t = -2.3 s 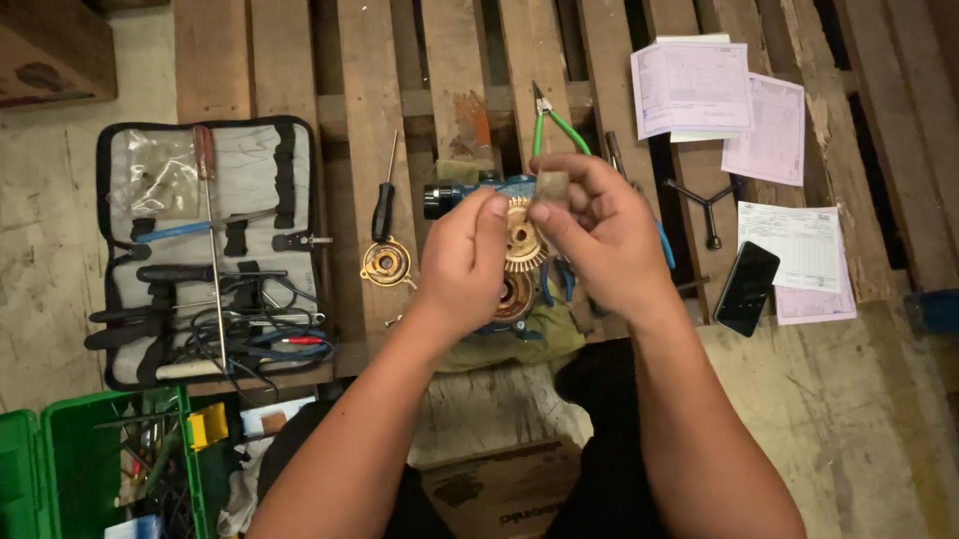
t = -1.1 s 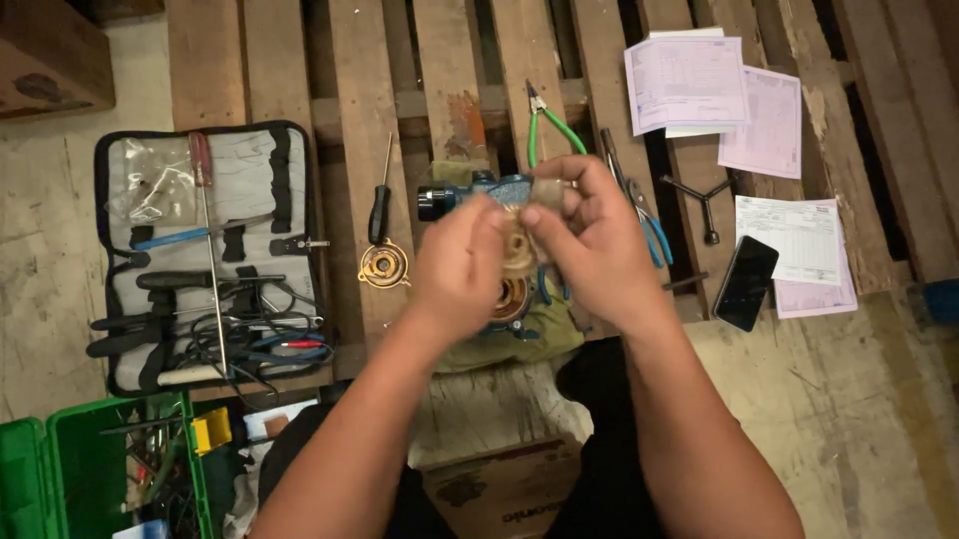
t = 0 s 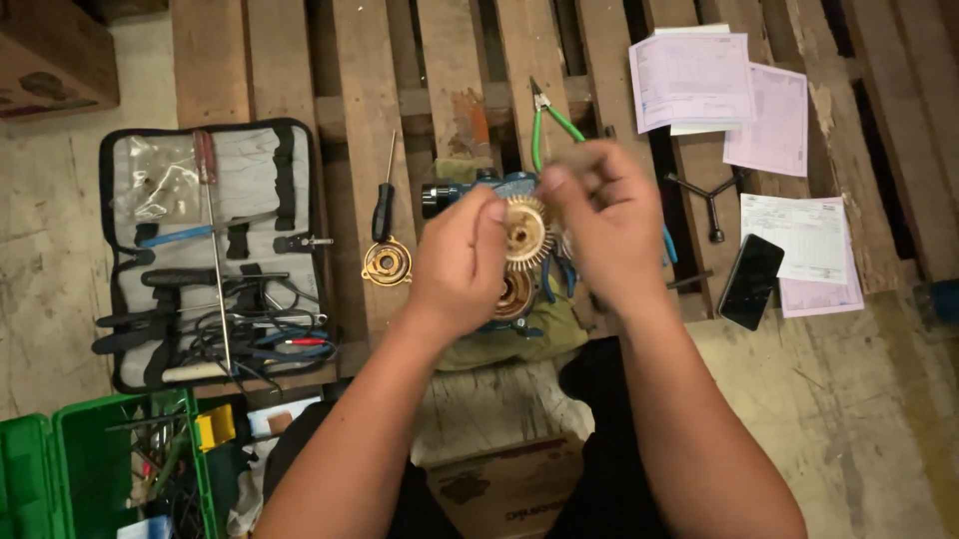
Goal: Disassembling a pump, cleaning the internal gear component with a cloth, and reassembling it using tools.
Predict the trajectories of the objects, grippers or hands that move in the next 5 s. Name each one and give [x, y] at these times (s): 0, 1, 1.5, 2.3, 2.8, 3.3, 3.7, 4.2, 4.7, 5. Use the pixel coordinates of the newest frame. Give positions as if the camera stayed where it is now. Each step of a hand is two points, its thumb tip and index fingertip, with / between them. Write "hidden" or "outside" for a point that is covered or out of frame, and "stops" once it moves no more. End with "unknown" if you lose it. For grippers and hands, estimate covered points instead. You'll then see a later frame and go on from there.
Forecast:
brass impeller gear: [520, 234] [516, 198] [514, 208] [523, 217] [520, 225] [524, 230] [519, 235] [522, 228] [555, 281] [531, 303]
small piece of sandpaper: [572, 168] [552, 195] [556, 201] [560, 168] [554, 188] [545, 168] [556, 195] [633, 173] [611, 268] [582, 328]
left hand: [499, 208]/[506, 233] [498, 205]/[516, 221] [488, 198]/[512, 229] [500, 211]/[512, 243] [493, 213]/[499, 237] [504, 215]/[506, 241] [501, 217]/[500, 250] [491, 207]/[505, 241] [534, 267]/[547, 281] [487, 265]/[557, 256]
right hand: [551, 171]/[560, 155] [543, 187]/[538, 192] [528, 207]/[530, 198] [537, 175]/[540, 220] [536, 204]/[541, 230] [528, 185]/[545, 234] [543, 214]/[544, 230] [627, 160]/[598, 196] [581, 273]/[582, 288] [566, 328]/[568, 322]

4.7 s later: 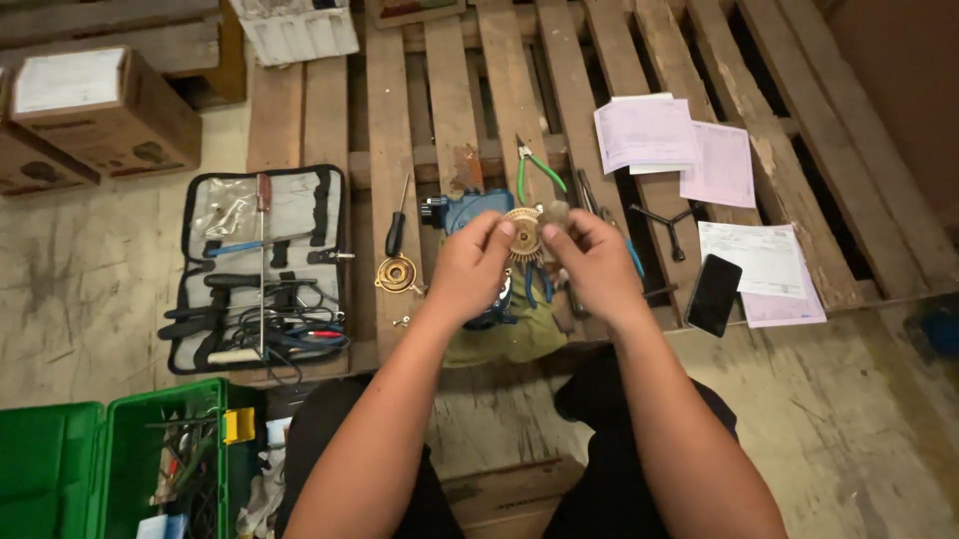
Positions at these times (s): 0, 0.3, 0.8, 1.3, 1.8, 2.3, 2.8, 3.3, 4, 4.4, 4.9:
brass impeller gear: [523, 235] [505, 249] [435, 222] hidden hidden hidden [432, 260] [435, 258] [435, 260] [438, 263] [453, 266]
small piece of sandpaper: [556, 216] [530, 246] [594, 196] [571, 222] [562, 279] [549, 326] [574, 307] stops
long screwdriver with dark handle: [583, 270] [583, 270] [583, 270] [583, 270] [583, 270] [583, 270] [583, 270] [581, 270] [581, 259] [607, 236] [591, 284]
left hand: [507, 222]/[518, 237] [472, 215]/[525, 218] [437, 216]/[448, 199] [450, 248]/[462, 232] [445, 258]/[455, 253] [445, 254]/[450, 246] [440, 255]/[442, 249] [441, 258]/[446, 255] [443, 261]/[446, 256] [449, 254]/[447, 256] [470, 259]/[460, 261]
right hand: [541, 228]/[543, 242] [526, 260]/[527, 255] [605, 202]/[615, 174] [576, 220]/[555, 217] [567, 266]/[568, 276] [543, 332]/[545, 333] [589, 294]/[601, 293] [585, 301]/[606, 280] [583, 304]/[602, 280] [622, 283]/[638, 266] [650, 331]/[631, 291]

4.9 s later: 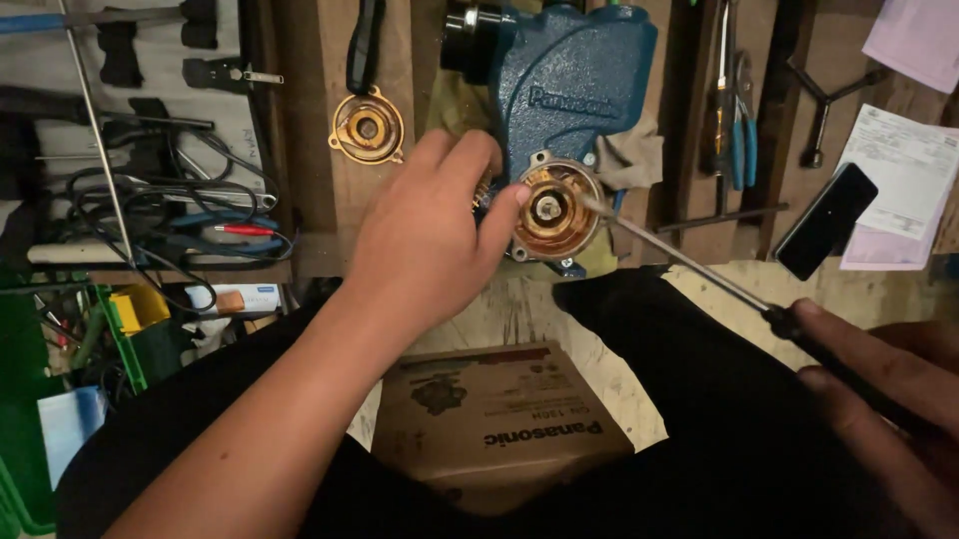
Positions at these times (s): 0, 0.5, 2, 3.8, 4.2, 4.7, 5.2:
long screwdriver with dark handle: [757, 304] [722, 302] [720, 300] [765, 257] [684, 235] [693, 252] [734, 226]
right hand: [821, 392]/[803, 304] [779, 377]/[769, 297] [780, 370]/[762, 287] [889, 130]/[934, 119] [691, 157]/[727, 154] [696, 173]/[742, 159] [791, 170]/[788, 186]

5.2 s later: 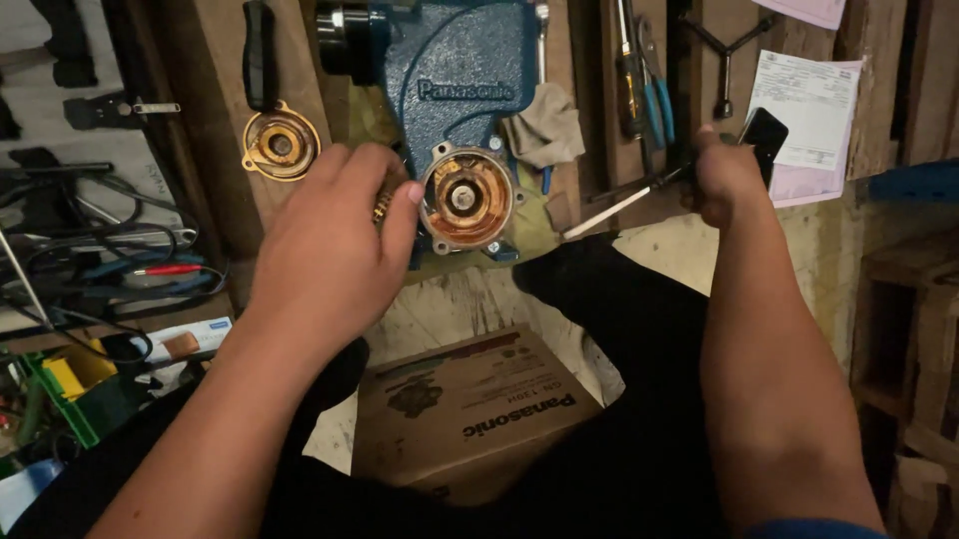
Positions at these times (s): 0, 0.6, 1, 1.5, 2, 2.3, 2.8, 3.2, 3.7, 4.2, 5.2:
brass impeller gear: [381, 207] [384, 204] [387, 201] [391, 196] [381, 184] [374, 176] [360, 159] [401, 180] [479, 203] [488, 194] [461, 199]
beige cloth rag: [544, 127] [544, 127] [544, 127] [543, 124] [557, 157] [532, 199] [632, 169] [617, 165] hidden hidden [631, 169]
long screwdriver with dark handle: [653, 187] [621, 175] [623, 176] [674, 159] stops
left hand: [412, 189]/[400, 179] [413, 189]/[400, 178] [413, 186]/[398, 183] [414, 185]/[401, 187] [416, 183]/[405, 181] [415, 184]/[402, 182] [363, 178]/[377, 134] [436, 209]/[408, 114] [499, 246]/[495, 125] [518, 235]/[493, 106] [426, 202]/[437, 165]
right hand: [702, 124]/[704, 140] [669, 126]/[687, 154] [677, 120]/[728, 128] [557, 137]/[560, 119] [565, 153]/[588, 149] [551, 173]/[558, 158] [640, 136]/[645, 129] [623, 141]/[643, 117] [554, 196]/[550, 169] [512, 197]/[524, 162] [474, 209]/[467, 179]

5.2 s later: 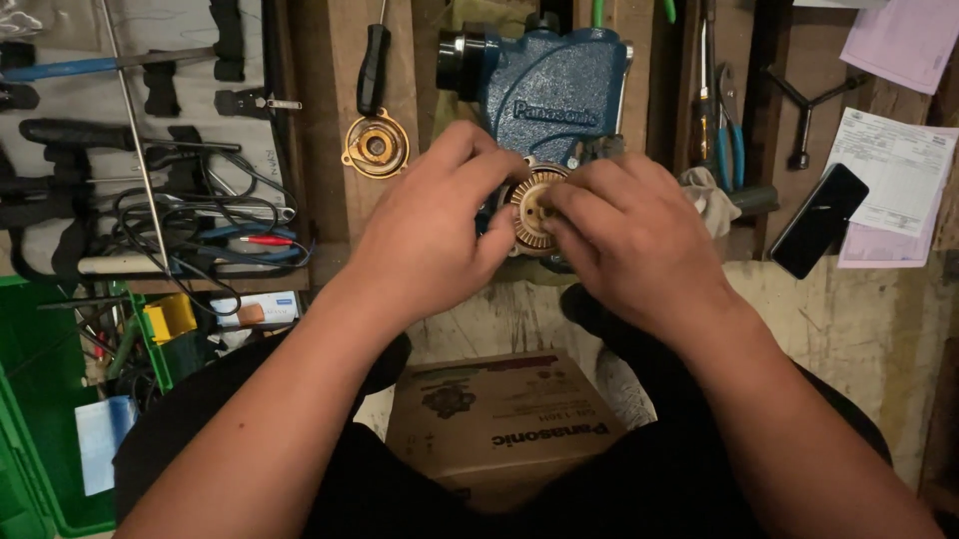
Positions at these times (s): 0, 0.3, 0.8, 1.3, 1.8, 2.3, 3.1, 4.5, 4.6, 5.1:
left hand: [511, 207]/[525, 177] [509, 208]/[524, 175] [522, 200]/[482, 155] [525, 214]/[491, 146] [532, 214]/[491, 147] [532, 197]/[491, 144] [535, 207]/[490, 146] [178, 90]/[215, 80] [133, 85]/[150, 80] [239, 177]/[220, 187]
right hand: [550, 221]/[549, 193] [545, 220]/[545, 194] [538, 223]/[542, 196] [562, 217]/[571, 180] [568, 205]/[577, 178] [564, 190]/[580, 169] [565, 199]/[585, 162] [790, 125]/[787, 124] [800, 123]/[785, 141] [772, 125]/[774, 120]

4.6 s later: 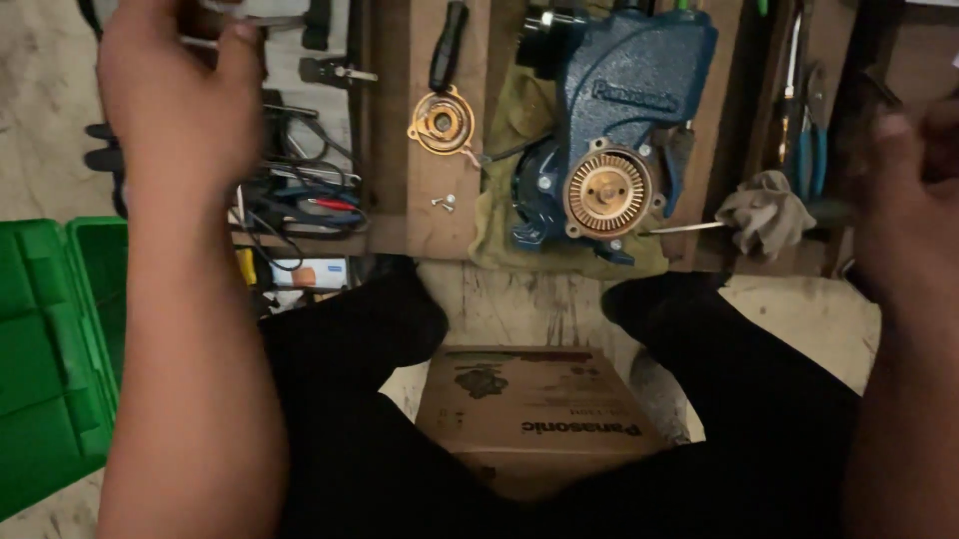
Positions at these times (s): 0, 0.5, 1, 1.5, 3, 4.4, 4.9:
chrome ratchet wrench: [703, 84] [703, 84] [703, 84] [696, 95] [860, 141] [878, 111] [876, 113]
left hand: [235, 39]/[250, 35] [310, 141]/[291, 150] [291, 154]/[267, 152] [306, 128]/[283, 143] [591, 172]/[603, 172] [579, 185]/[588, 194] [571, 187]/[571, 203]
right hand: [898, 122]/[876, 142] [864, 123]/[867, 118] [839, 126]/[840, 128] [687, 142]/[697, 148] [829, 213]/[799, 206] [833, 179]/[807, 186] [832, 178]/[806, 185]

